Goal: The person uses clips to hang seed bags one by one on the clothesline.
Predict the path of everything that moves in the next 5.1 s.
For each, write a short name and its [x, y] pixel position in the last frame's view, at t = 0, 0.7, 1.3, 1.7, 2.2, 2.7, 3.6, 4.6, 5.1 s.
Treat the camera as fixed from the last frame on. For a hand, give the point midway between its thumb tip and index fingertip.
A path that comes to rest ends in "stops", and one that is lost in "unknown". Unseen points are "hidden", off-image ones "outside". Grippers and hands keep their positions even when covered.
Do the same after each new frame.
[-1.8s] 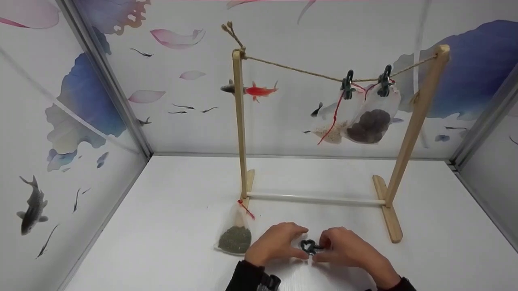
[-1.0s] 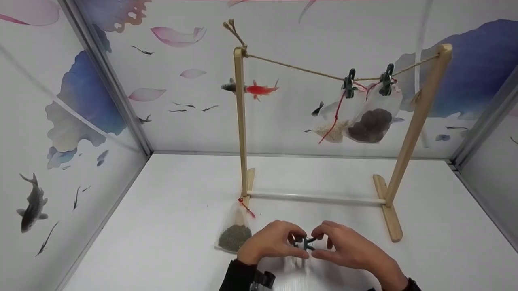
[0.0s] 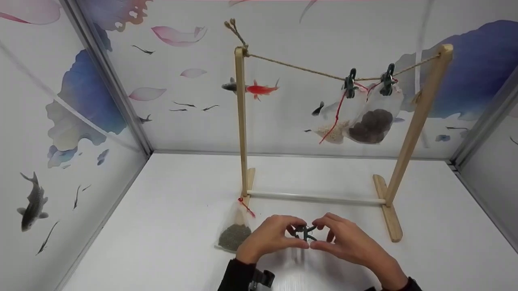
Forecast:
dark green spring clip: [303, 232] [305, 231] [307, 230] [308, 226] [310, 221] stops
left hand: [312, 235] [313, 234] [313, 233] [312, 230] [312, 225] [312, 223] [266, 195] [243, 203] [250, 205]
right hand: [314, 236] [315, 233] [317, 233] [319, 229] [321, 224] [323, 220] stops

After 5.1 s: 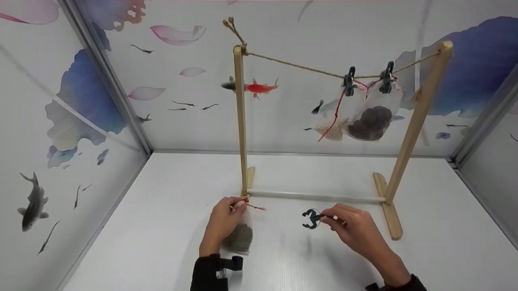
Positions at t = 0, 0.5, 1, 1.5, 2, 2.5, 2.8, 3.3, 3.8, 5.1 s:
dark green spring clip: [312, 218] [312, 219] [310, 221] [312, 203] [311, 135] [313, 63] [312, 63] [300, 73] [299, 78] [294, 79]
mesh bag of green seeds: [240, 231] [244, 228] [251, 222] [262, 206] [267, 174] [276, 134] [284, 125] [283, 111] [284, 112] [290, 113]
left hand: [250, 203] [254, 203] [256, 199] [267, 188] [276, 155] [283, 109] [286, 98] [288, 83] [292, 81] [290, 86]
right hand: [324, 219] [324, 220] [323, 222] [326, 205] [327, 138] [327, 63] [325, 60] [312, 71] [312, 74] [301, 75]

